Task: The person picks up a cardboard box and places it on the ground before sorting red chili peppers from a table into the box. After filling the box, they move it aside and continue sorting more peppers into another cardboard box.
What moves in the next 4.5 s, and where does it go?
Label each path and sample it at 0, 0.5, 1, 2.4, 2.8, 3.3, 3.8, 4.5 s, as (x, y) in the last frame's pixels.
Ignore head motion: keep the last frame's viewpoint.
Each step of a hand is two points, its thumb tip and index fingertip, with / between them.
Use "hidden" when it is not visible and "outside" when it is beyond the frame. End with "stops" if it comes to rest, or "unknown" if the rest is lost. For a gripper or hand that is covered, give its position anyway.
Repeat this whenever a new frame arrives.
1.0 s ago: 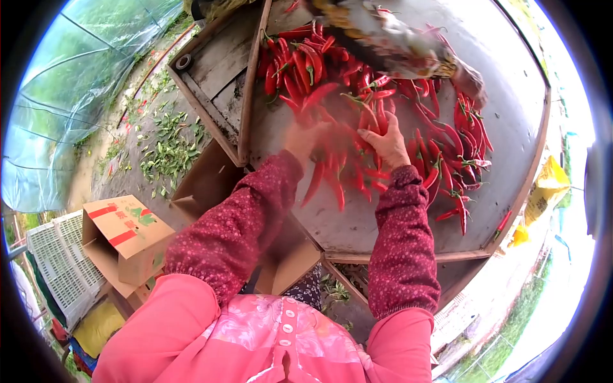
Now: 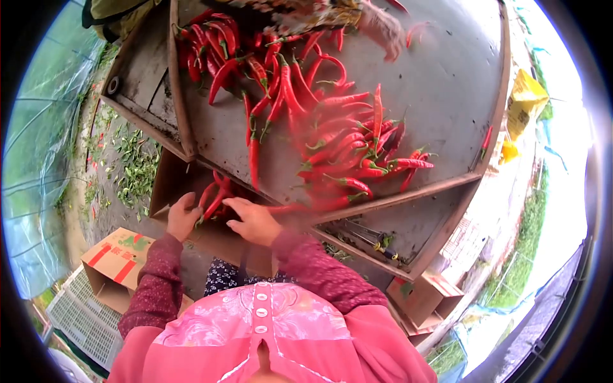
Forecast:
bunch of red chili peppers: (340, 144) (347, 143) (344, 143) (236, 200) hidden hidden hidden hidden
small bunch of red chili peppers: hidden hidden hidden (304, 182) (304, 182) (302, 186) (311, 193) (303, 192)
left hand: (196, 209)/(192, 193) (303, 105)/(280, 89) (331, 110)/(316, 81) (209, 229)/(214, 204) (221, 161)/(219, 160) (282, 187)/(289, 179) (279, 187)/(282, 181) (269, 191)/(272, 185)
right hand: (232, 222)/(227, 196) (421, 168)/(430, 168) (378, 159)/(397, 154) (244, 240)/(253, 205) (325, 183)/(325, 174) (315, 166)/(318, 164) (339, 163)/(341, 165) (330, 190)/(335, 188)

